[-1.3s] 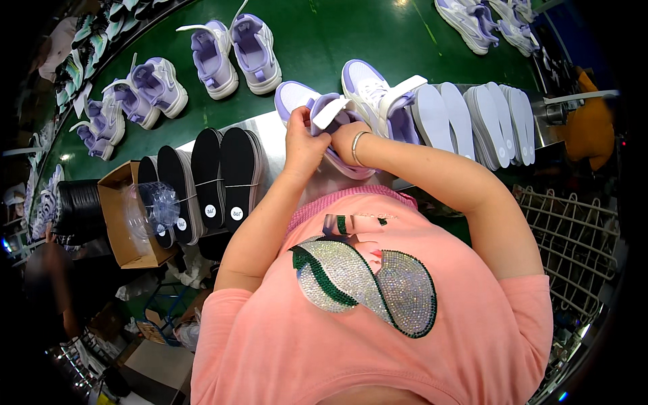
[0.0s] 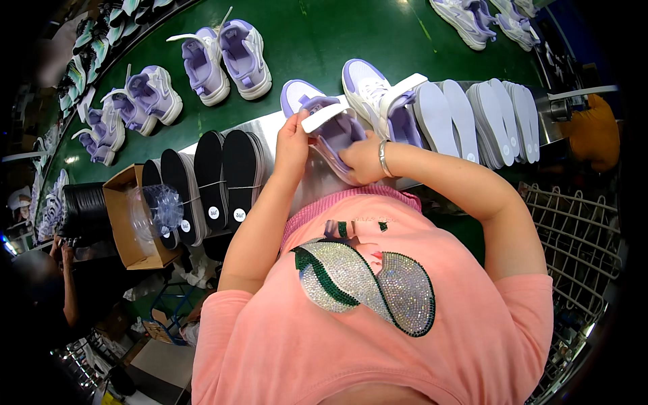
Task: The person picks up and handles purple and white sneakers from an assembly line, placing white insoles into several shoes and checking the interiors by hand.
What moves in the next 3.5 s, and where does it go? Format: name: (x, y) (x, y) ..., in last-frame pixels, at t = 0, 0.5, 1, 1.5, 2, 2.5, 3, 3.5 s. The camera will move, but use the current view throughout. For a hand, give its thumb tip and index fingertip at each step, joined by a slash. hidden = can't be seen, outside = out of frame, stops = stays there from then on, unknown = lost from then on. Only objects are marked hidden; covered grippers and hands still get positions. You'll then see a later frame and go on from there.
purple and white sneaker: (324, 130) (334, 134) (337, 115) stops
purple and white sneaker: (383, 106) (383, 106) (383, 106) (381, 112) (384, 116) (389, 121) stops
white insole: (461, 119) (461, 119) (461, 119) (461, 119) (461, 112) (482, 139) (416, 128) (410, 127)
white insole: (341, 140) (348, 149) (342, 138) (335, 128) stops
left hand: (307, 112)/(318, 114) (306, 97)/(320, 106) (346, 127)/(348, 118) (159, 158)/(128, 160) (395, 107)/(389, 85) (396, 89)/(385, 84) (399, 95)/(388, 93) (402, 99)/(391, 97)
right hand: (351, 168)/(347, 158) (331, 113)/(327, 109) (380, 124)/(377, 123) (402, 163)/(407, 151) (458, 133)/(470, 130) (482, 136)/(476, 145) (427, 147)/(431, 142) (416, 143)/(418, 142)

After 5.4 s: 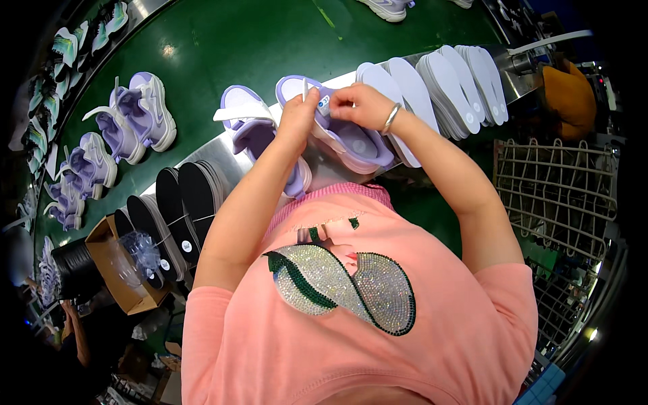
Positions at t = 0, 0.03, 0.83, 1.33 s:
purple and white sneaker: (257, 137) (257, 137) (257, 137) (243, 148)
purple and white sneaker: (335, 126) (335, 125) (339, 117) (302, 115)
white insole: (353, 141) (353, 140) (363, 128) hidden
left hand: (314, 89)/(323, 101) (316, 88)/(325, 100) (116, 221)/(113, 214) (307, 154)/(271, 119)
right hand: (336, 116)/(331, 111) (340, 114)/(336, 111) (375, 166)/(368, 148) (322, 172)/(328, 160)

